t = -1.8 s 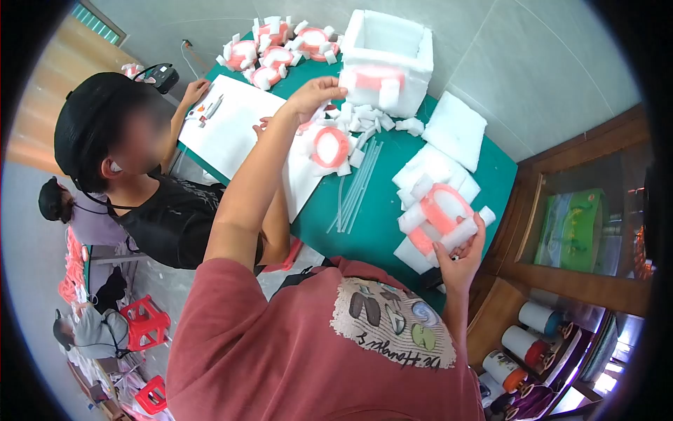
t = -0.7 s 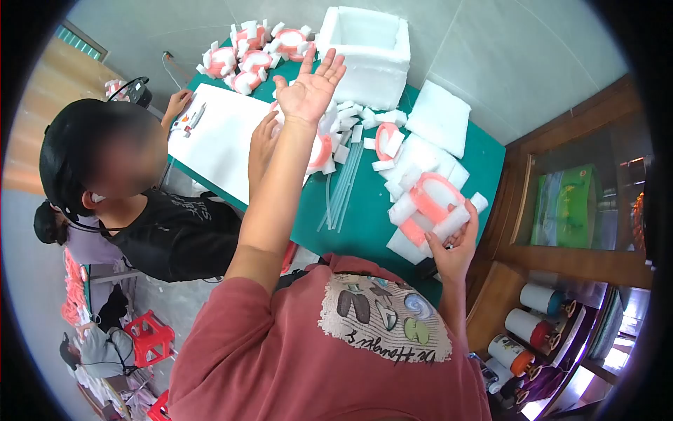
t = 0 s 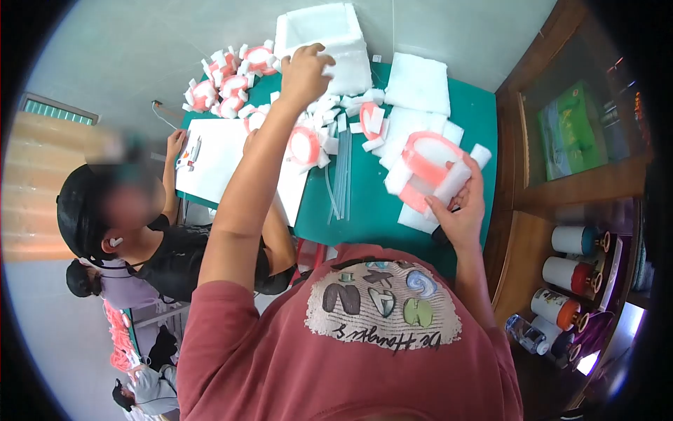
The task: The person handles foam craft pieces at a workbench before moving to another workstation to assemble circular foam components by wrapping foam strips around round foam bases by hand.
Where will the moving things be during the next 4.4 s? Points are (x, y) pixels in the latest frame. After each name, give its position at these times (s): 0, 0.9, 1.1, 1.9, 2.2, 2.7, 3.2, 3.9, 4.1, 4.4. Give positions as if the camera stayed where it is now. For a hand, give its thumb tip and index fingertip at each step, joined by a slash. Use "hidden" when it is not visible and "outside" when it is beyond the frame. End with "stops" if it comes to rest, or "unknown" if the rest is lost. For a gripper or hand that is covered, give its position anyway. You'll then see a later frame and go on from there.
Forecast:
stack of pink foam rings with white blocks: (431, 172) (434, 182) (433, 182) (422, 169) (425, 165) (427, 160) (434, 165) (435, 162) (423, 174) (328, 262)
pink foam ring with white blocks: (371, 120) (373, 129) (373, 123) (309, 105) (311, 104) (339, 127) (306, 124) (300, 147) (306, 272) (282, 372)
pink foam ring with white blocks: (303, 145) (303, 145) (303, 145) (303, 145) (303, 145) (303, 145) (288, 151) (231, 258) (264, 338) (265, 412)
pink foam ring with white blocks: (257, 119) (257, 119) (257, 119) (257, 119) (257, 119) (257, 119) (255, 131) (250, 124) (257, 224) (231, 360)
left hand: (336, 62)/(331, 59) (362, 123)/(377, 116) (373, 120)/(381, 116) (278, 101)/(264, 106) (282, 97)/(280, 104) (312, 102)/(306, 110) (278, 116)/(263, 120) (250, 127)/(239, 138) (256, 258)/(244, 259) (246, 376)/(241, 376)
right hand: (430, 199)/(466, 155) (433, 206)/(470, 166) (434, 208)/(471, 169) (425, 194)/(459, 153) (429, 190)/(460, 148) (432, 183)/(464, 143) (438, 190)/(468, 150) (442, 181)/(470, 135) (432, 190)/(456, 140) (352, 278)/(355, 220)

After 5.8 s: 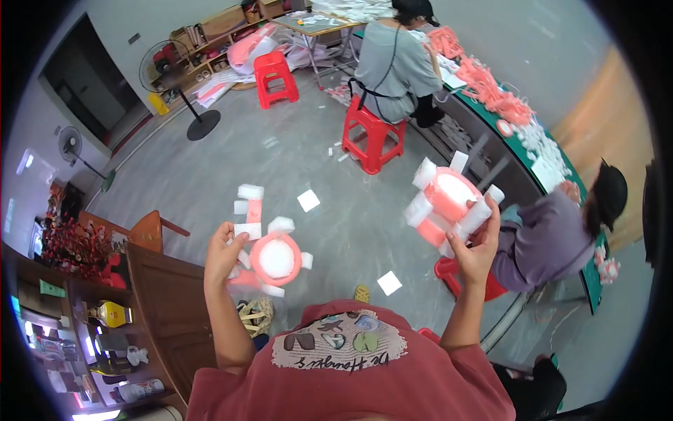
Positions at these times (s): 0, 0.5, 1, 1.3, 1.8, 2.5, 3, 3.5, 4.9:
stack of pink foam rings with white blocks: (449, 205) (390, 104) (342, 49) (330, 33) (314, 12) (318, 6) outside outside (336, 6)
pink foam ring with white blocks: (276, 259) (271, 170) (256, 81) (261, 57) (253, 41) (271, 8) outside (317, 7) (319, 10)
pink foam ring with white blocks: (246, 280) (242, 199) (231, 102) (242, 75) (242, 56) (258, 17) (279, 1) (307, 10) (307, 5)
pink foam ring with white blocks: (252, 212) (255, 132) (246, 61) (251, 43) (242, 31) (269, 2) outside (314, 1) outside
left hand: (248, 233)/(244, 234) (246, 149)/(244, 151) (238, 70)/(235, 72) (246, 51)/(244, 52) (240, 36)/(239, 37) (265, 6)/(264, 7) outside (314, 4)/(312, 5) (311, 0)/(312, 1)
right hand: (451, 231)/(489, 195) (392, 110)/(412, 84) (339, 48)/(354, 32) (328, 30)/(339, 17) (312, 10)/outside (314, 3)/outside outside outside (323, 17)/(326, 17)

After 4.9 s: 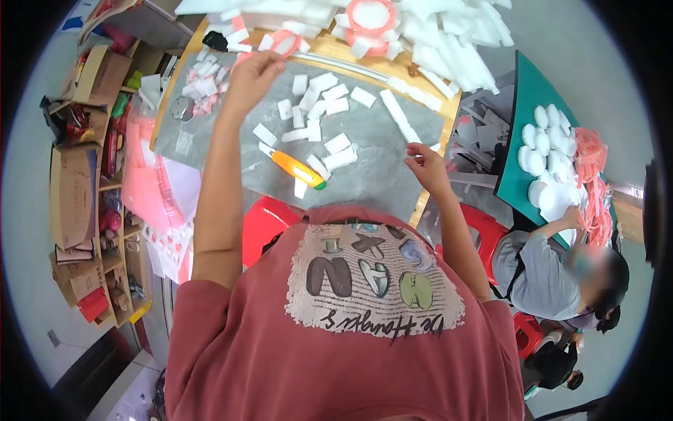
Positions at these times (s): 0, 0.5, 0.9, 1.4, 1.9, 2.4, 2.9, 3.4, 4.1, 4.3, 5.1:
bunch of small white foam blocks: (319, 111) (319, 111) (320, 112) (321, 110) (322, 107) (317, 104) (318, 101) (324, 100) (329, 100) (330, 105) (333, 82)
orange utility knife: (297, 169) (297, 169) (297, 169) (297, 169) (281, 165) (291, 170) stops
left hand: (278, 66)/(279, 61) (297, 139)/(299, 112) (290, 129)/(293, 110) (305, 151)/(303, 138) (328, 164)/(337, 152) (257, 127)/(263, 114) (245, 138)/(244, 126) (318, 128)/(308, 85) (320, 118)/(320, 79) (322, 119)/(327, 83) (327, 89)/(330, 62)
right hand: (407, 160)/(410, 146) (347, 165)/(334, 147) (361, 160)/(355, 139) (360, 162)/(370, 145) (364, 162)/(371, 148) (333, 141)/(326, 129) (350, 148)/(345, 132) (344, 115)/(328, 81) (345, 106)/(339, 88) (341, 117)/(342, 91) (335, 96)/(342, 73)

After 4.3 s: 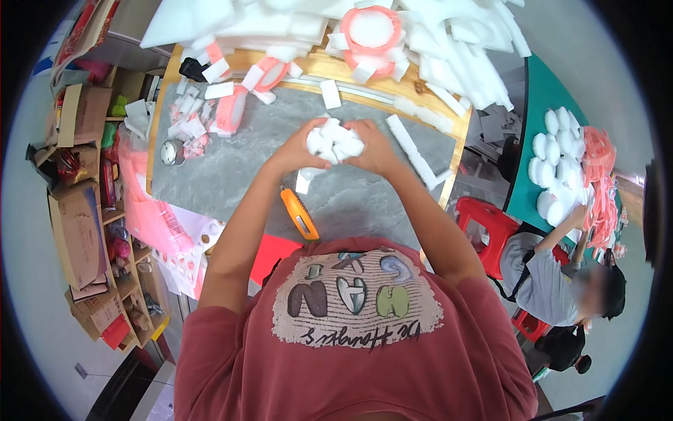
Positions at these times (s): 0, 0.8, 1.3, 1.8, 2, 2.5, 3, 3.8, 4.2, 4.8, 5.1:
bunch of small white foam blocks: (333, 142) (334, 118) (439, 244) (477, 361) (477, 372) (501, 372) (515, 379) (553, 349) (576, 331) (594, 303) (595, 295)
left hand: (327, 166)/(327, 120) (330, 139)/(329, 97) (444, 298)/(465, 240) (469, 386)/(496, 366) (470, 392)/(493, 376) (501, 389)/(514, 375) (518, 386)/(527, 381) (555, 363)/(562, 352) (580, 342)/(585, 334) (598, 318)/(603, 306) (602, 310)/(606, 296)
right hand: (347, 158)/(346, 129) (339, 143)/(344, 107) (440, 286)/(460, 244) (466, 377)/(484, 363) (467, 386)/(482, 376) (497, 383)/(505, 377) (514, 385)/(518, 382) (552, 361)/(557, 355) (577, 341)/(580, 336) (597, 317)/(600, 309) (600, 308)/(603, 299)

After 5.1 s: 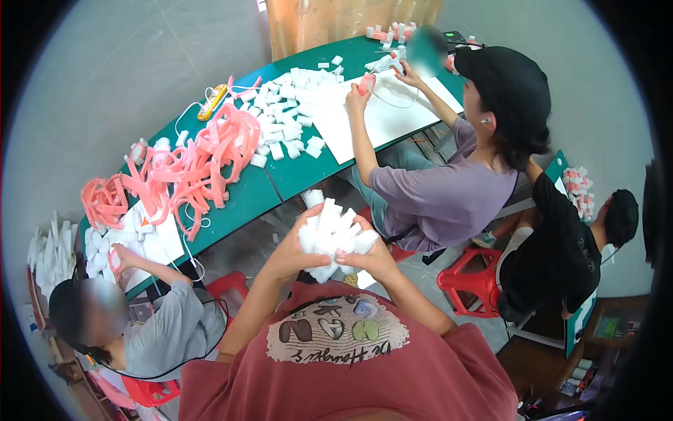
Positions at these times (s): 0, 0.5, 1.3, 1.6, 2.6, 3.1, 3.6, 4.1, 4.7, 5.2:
bunch of small white foam blocks: (334, 236) (331, 158) (272, 108) (274, 119) stops
long pink foam strip: hidden hidden hidden hidden hidden hidden hidden outside outside (110, 316)
left hand: (332, 261)/(325, 207) (312, 158)/(314, 127) (265, 100)/(251, 89) (254, 95)/(250, 92) (262, 274)/(256, 266) (265, 320)/(260, 313) (280, 375)/(276, 369) (270, 417)/(266, 413) (208, 371)/(188, 363) (159, 279)/(154, 270)
right hand: (338, 259)/(344, 218) (322, 163)/(331, 138) (275, 115)/(288, 97) (290, 148)/(291, 137) (353, 293)/(349, 280) (321, 317)/(313, 305) (315, 356)/(308, 346) (306, 385)/(299, 378) (305, 370)/(300, 363) (245, 282)/(235, 274)

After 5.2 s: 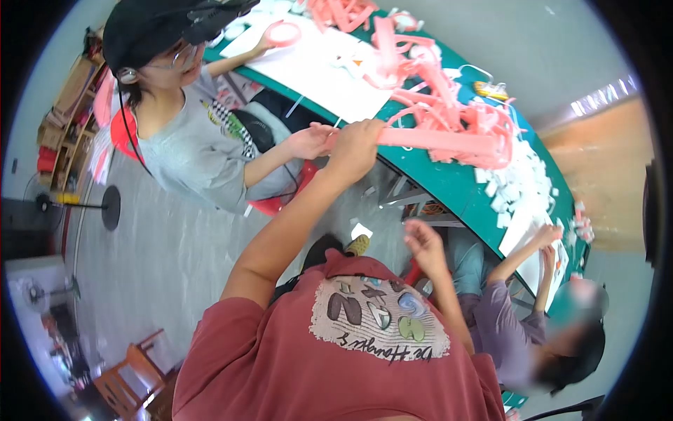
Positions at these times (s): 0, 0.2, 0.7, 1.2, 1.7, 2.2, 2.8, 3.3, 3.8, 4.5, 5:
long pink foam strip: (421, 139) (400, 94) (396, 45) (371, 44) (377, 13) (385, 14) (404, 11) (401, 1) (402, 16) outside outside
left hand: (374, 140)/(381, 128) (376, 137)/(384, 125) (382, 107)/(385, 102) (385, 96)/(391, 83) (383, 90)/(382, 80) (387, 88)/(385, 81) (404, 73)/(403, 59) (385, 49)/(389, 50) (393, 64)/(391, 67) (336, 42)/(353, 45) (349, 23)/(364, 27)
right hand: (405, 239)/(408, 224) (411, 191)/(417, 166) (425, 104)/(422, 103) (413, 83)/(411, 79) (421, 69)/(420, 64) (432, 72)/(431, 67) (468, 80)/(460, 78) (463, 79)/(458, 77) (445, 86)/(456, 67) (439, 49)/(413, 50) (457, 63)/(445, 58)

